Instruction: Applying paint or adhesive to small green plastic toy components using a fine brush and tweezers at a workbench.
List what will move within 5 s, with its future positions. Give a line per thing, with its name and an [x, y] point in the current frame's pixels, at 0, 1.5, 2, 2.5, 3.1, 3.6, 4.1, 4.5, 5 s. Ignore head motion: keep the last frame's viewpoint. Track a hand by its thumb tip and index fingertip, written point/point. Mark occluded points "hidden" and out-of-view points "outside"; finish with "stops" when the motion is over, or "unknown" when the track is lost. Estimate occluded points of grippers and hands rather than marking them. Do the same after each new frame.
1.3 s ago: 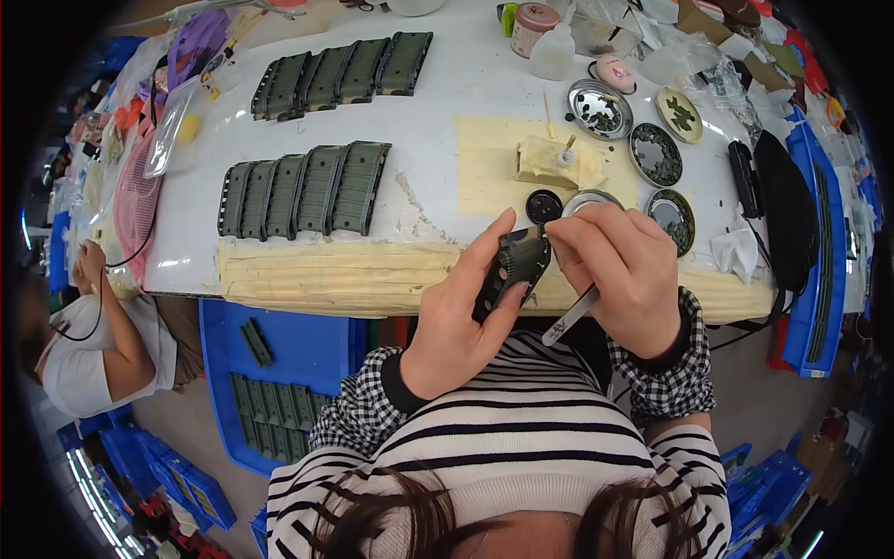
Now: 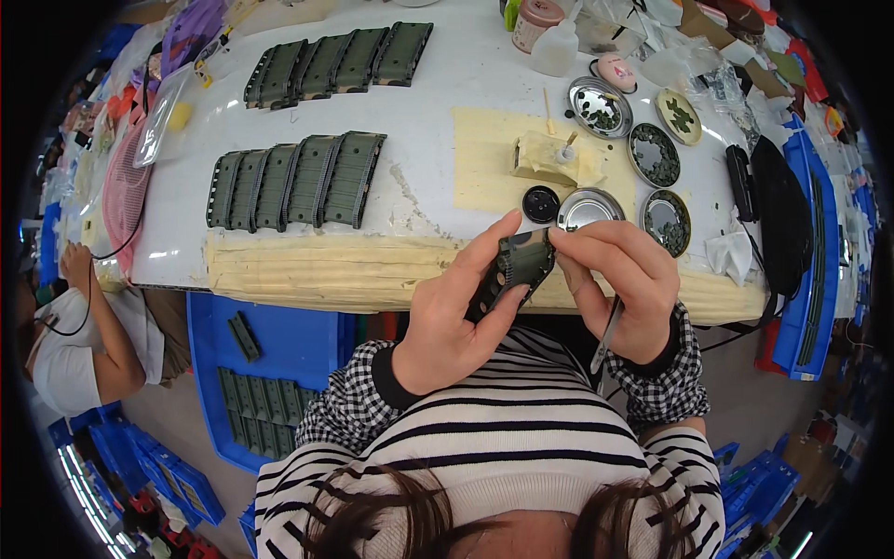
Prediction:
green camouflage toy tank hull: [513, 271] [518, 279] [513, 287] [518, 288] [520, 282] [519, 282] [515, 283] [503, 277] [494, 271]
metal tweezers: [609, 328] [589, 326] [575, 340] [569, 345] [557, 339] [569, 346] [704, 265] [681, 164] [681, 155]
left hand: [519, 293]/[508, 217] [515, 303]/[516, 224] [520, 301]/[526, 218] [518, 302]/[527, 221] [514, 301]/[523, 213] [517, 299]/[526, 214] [513, 304]/[513, 224] [507, 293]/[501, 218] [500, 278]/[485, 198]
right hand: [564, 259]/[561, 231] [573, 259]/[573, 239] [556, 268]/[554, 241] [554, 283]/[543, 242] [557, 277]/[547, 236] [552, 275]/[543, 241] [655, 199]/[664, 181] [666, 163]/[668, 154] [678, 155]/[678, 142]

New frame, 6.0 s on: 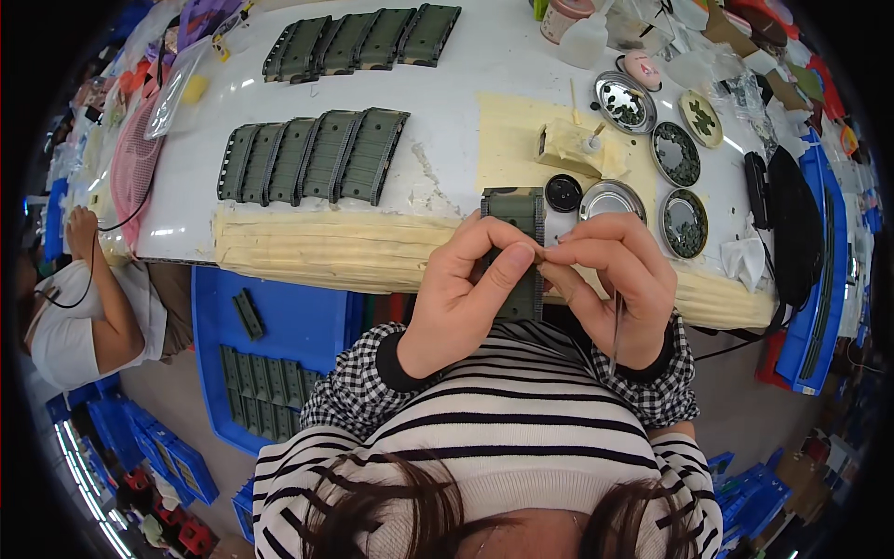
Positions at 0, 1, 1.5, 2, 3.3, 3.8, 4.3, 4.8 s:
green camouflage toy tank hull: [514, 249] [516, 249] [531, 263] [531, 268] [503, 262] [514, 284] [515, 290] [509, 248]
metal tweezers: [616, 324] [595, 362] [615, 325] [602, 327] [628, 165] [686, 253] [679, 254] [656, 195]
thin glue applicator needle: [598, 131] [598, 131] [598, 131] [598, 131] [591, 129] [589, 201] [582, 211] [610, 137]
left hand: [527, 251]/[535, 260] [532, 264]/[537, 265] [531, 285]/[505, 180] [532, 289]/[525, 198] [484, 219]/[524, 193] [496, 230]/[553, 219] [500, 235]/[554, 225] [473, 216]/[507, 177]
right hand: [552, 269]/[558, 247] [554, 283]/[562, 261] [580, 251]/[592, 228] [586, 254]/[591, 229] [598, 135]/[606, 125] [619, 192]/[609, 183] [609, 201]/[596, 192] [626, 140]/[633, 132]

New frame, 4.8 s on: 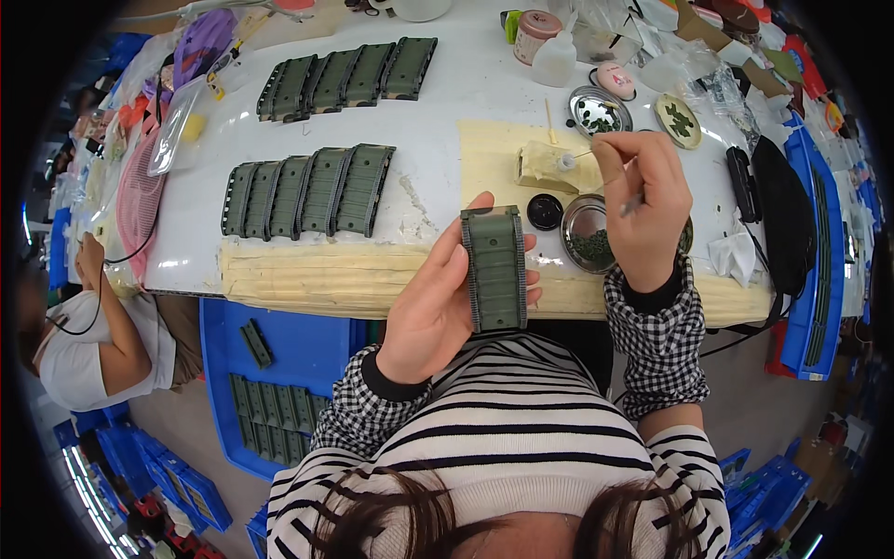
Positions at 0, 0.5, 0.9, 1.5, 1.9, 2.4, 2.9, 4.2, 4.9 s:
green camouflage toy tank hull: [494, 268] [492, 280] [491, 283] [500, 261] [507, 267] [503, 277] [436, 204] [392, 192] [392, 192]
green camouflage toy tank hull: hidden hidden hidden hidden hidden hidden hidden [279, 192] [442, 249]
metal tweezers: [633, 204] [642, 262] [633, 262] [597, 198] [621, 298] [597, 315] [625, 302] [662, 277] [654, 241]
thin glue applicator needle: [583, 154] [546, 235] [540, 236] [569, 153] stops
left hand: [457, 242]/[490, 202] [509, 296]/[518, 228] [510, 297]/[522, 230] [469, 275]/[504, 222] [465, 259]/[510, 230] [464, 245]/[521, 235] [456, 222]/[415, 175] [259, 196]/[269, 137] [432, 241]/[444, 205]
right hand: [599, 155]/[605, 146] [568, 213]/[561, 205] [559, 215]/[555, 210] [580, 158]/[584, 145] [546, 283]/[559, 207] [527, 303]/[542, 219] [564, 266]/[575, 215] [657, 260]/[632, 240] [618, 233]/[613, 226]

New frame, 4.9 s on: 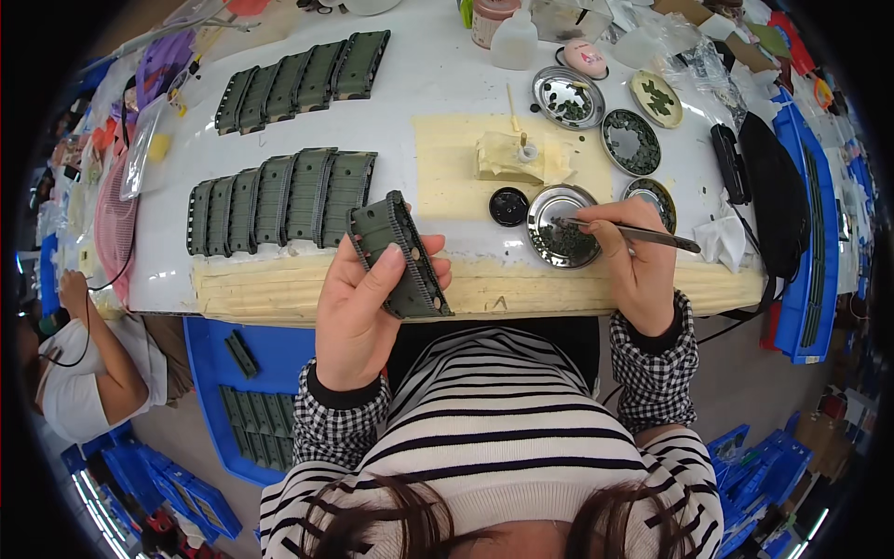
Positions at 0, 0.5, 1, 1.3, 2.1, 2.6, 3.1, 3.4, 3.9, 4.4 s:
green camouflage toy tank hull: [398, 257] [429, 275] [495, 285] [487, 288] [478, 292] [475, 293] [466, 287] [416, 258] [406, 254] [406, 255]
metal tweezers: [631, 232] [617, 227] [610, 253] [602, 267] [564, 332] [564, 333] [606, 292] [601, 227] [588, 220] [596, 223]
left hand: [385, 251]/[398, 209] [431, 265]/[392, 187] [488, 259]/[508, 284] [477, 254]/[490, 288] [455, 244]/[481, 274] [454, 245]/[484, 276] [447, 254]/[474, 228] [420, 265]/[409, 198] [402, 249]/[407, 206] [400, 251]/[403, 206]
right hand: [591, 225]/[585, 217] [576, 222]/[575, 215] [565, 252]/[536, 252] [549, 271]/[526, 258] [513, 362]/[500, 289] [510, 358]/[497, 290] [553, 285]/[541, 256] [563, 210]/[547, 208] [544, 205]/[535, 199] [558, 206]/[544, 202]

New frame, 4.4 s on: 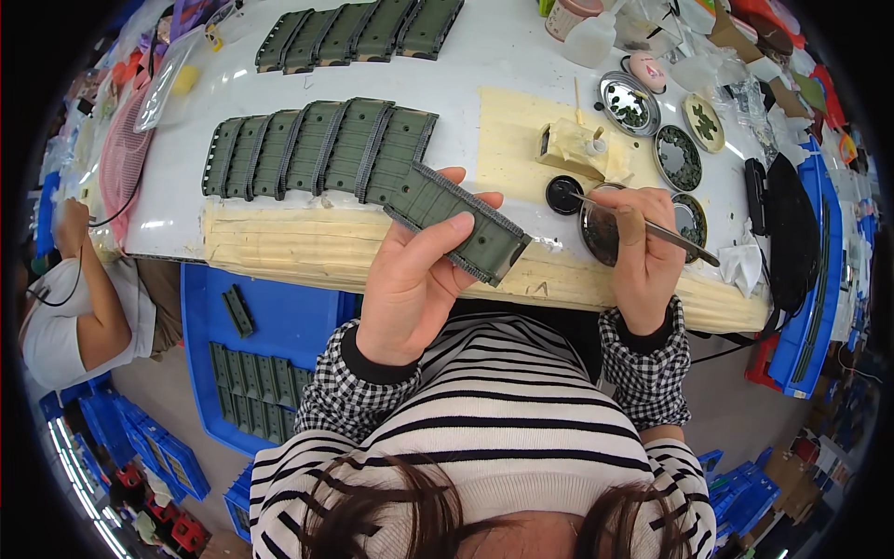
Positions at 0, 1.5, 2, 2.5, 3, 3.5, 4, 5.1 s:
green camouflage toy tank hull: [457, 224] [470, 225] [470, 225] [476, 225] [477, 229] [480, 230] [483, 233] hidden
metal tweezers: [647, 226] [629, 289] [625, 297] [628, 306] [626, 311] [630, 324] [630, 326] [627, 339]
left hand: [455, 218]/[459, 173] [467, 212]/[476, 180] [470, 213]/[474, 178] [474, 212]/[477, 179] [470, 219]/[485, 184] stops
right hand: [615, 203]/[600, 197] [577, 271]/[562, 250] [574, 275]/[559, 256] [569, 298]/[563, 258] [565, 311]/[559, 269] [564, 340]/[564, 277] [564, 344]/[566, 280] [557, 353]/[563, 294]

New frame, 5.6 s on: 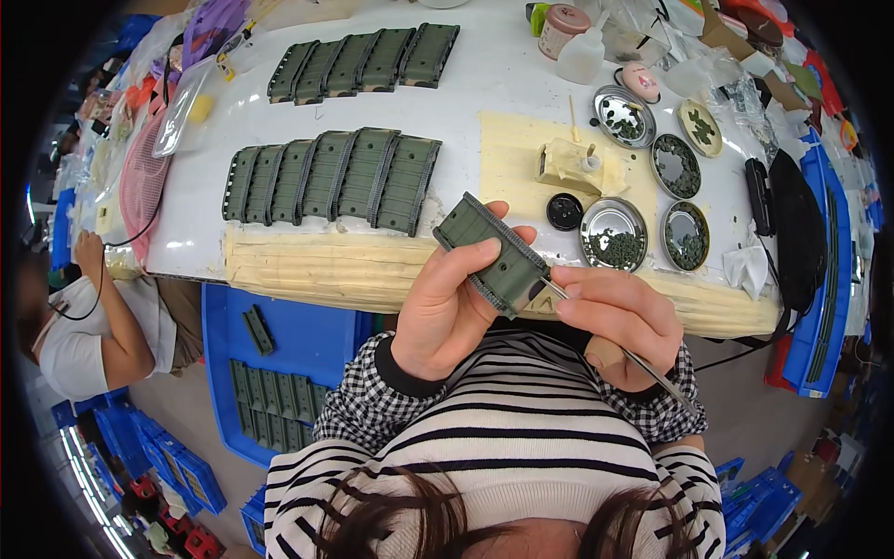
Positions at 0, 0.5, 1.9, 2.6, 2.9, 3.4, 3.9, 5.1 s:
green camouflage toy tank hull: [492, 256] [490, 256] [495, 251] [515, 264] [524, 266] [518, 267] [515, 270] [512, 273]
metal tweezers: [622, 347] [624, 344] [670, 252] [670, 245] [678, 241] [665, 242] [662, 225] [658, 230]
left hand: [483, 246]/[500, 208] [482, 247]/[492, 208] [498, 249]/[474, 189] [498, 250]/[516, 258] [505, 246]/[523, 261] [500, 246]/[518, 261] [495, 251]/[514, 265] [495, 255]/[511, 270]
right hand: [562, 356]/[558, 302] [561, 348]/[559, 301] [635, 232]/[634, 229] [636, 225]/[630, 222] [646, 218]/[632, 217] [630, 227]/[628, 226] [630, 221]/[624, 217] [623, 221]/[619, 216]

